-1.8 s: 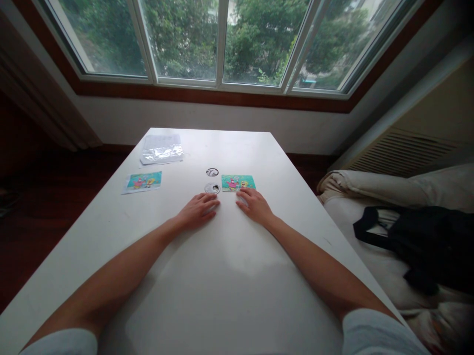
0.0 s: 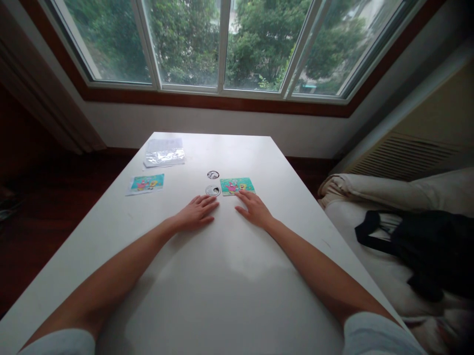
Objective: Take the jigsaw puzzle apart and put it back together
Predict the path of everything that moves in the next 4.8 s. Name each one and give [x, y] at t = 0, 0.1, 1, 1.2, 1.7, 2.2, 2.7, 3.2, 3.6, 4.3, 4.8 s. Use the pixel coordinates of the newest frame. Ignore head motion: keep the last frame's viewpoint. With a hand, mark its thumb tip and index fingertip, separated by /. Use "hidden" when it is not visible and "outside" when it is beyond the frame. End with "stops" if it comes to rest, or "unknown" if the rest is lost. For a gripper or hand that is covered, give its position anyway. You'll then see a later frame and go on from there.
right hand: [237, 207]/[235, 193] [237, 206]/[235, 194] [227, 214]/[225, 200] [224, 211]/[224, 197] [224, 212]/[223, 199] [220, 222]/[220, 203] stops

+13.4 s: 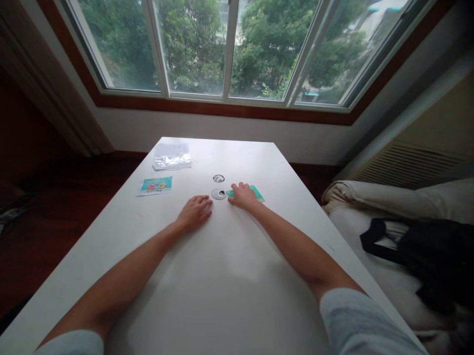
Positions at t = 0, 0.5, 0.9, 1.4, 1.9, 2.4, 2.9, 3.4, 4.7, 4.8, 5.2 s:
colorful cartoon jigsaw puzzle: [246, 195] [243, 202] [231, 206] [210, 209] [211, 207] [210, 206] [210, 207] [212, 207] [195, 194] [195, 194] [197, 191]
left hand: [210, 211]/[213, 203] [210, 212]/[213, 203] [208, 209]/[213, 203] [203, 203]/[206, 199] [212, 226]/[216, 203] [211, 223]/[215, 203] [210, 222]/[215, 203] [210, 221]/[216, 205] [202, 201]/[194, 184] [202, 201]/[194, 183] [205, 197]/[199, 178]
right hand: [229, 198]/[233, 190] [228, 206]/[228, 201] [218, 215]/[218, 212] [207, 220]/[204, 214] [216, 201]/[217, 194] [221, 196]/[217, 193] [221, 195]/[218, 195] [224, 194]/[219, 194] [204, 201]/[197, 198] [204, 200]/[197, 197] [210, 193]/[205, 192]

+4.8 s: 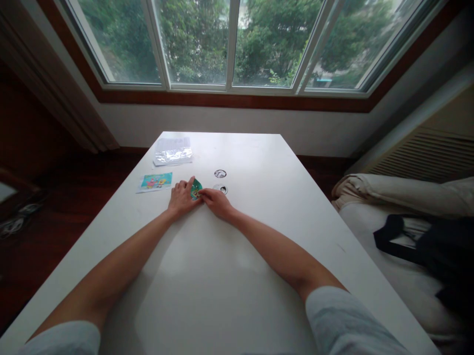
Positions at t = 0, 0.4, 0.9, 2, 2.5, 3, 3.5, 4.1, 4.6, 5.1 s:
left hand: [202, 197]/[194, 179] [206, 193]/[199, 173] [205, 192]/[198, 173] [190, 184]/[194, 182] [182, 181]/[189, 173] [188, 186]/[187, 169] [196, 190]/[199, 184] [194, 185]/[194, 182] [192, 184]/[196, 180] [194, 184]/[198, 182]
right hand: [204, 196]/[197, 193] [210, 189]/[205, 188] [209, 184]/[203, 180] [204, 196]/[201, 187] [201, 200]/[199, 185] [201, 196]/[206, 187] [202, 193]/[210, 186] [201, 194]/[209, 189] [200, 197]/[202, 186] [204, 191]/[199, 189]

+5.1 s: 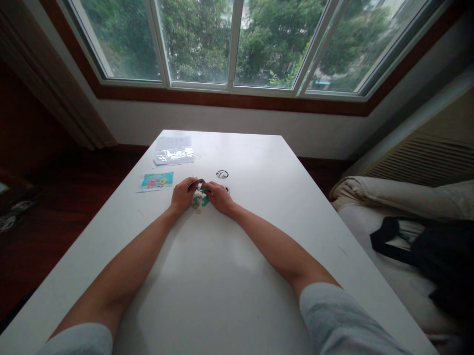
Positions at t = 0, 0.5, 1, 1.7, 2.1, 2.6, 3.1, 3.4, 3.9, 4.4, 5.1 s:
right hand: [206, 192]/[200, 189] [208, 192]/[199, 190] [205, 192]/[204, 189] [208, 188]/[207, 188] [210, 186]/[210, 186] [205, 190]/[206, 188] [205, 189]/[204, 186] [209, 188]/[206, 186] stops

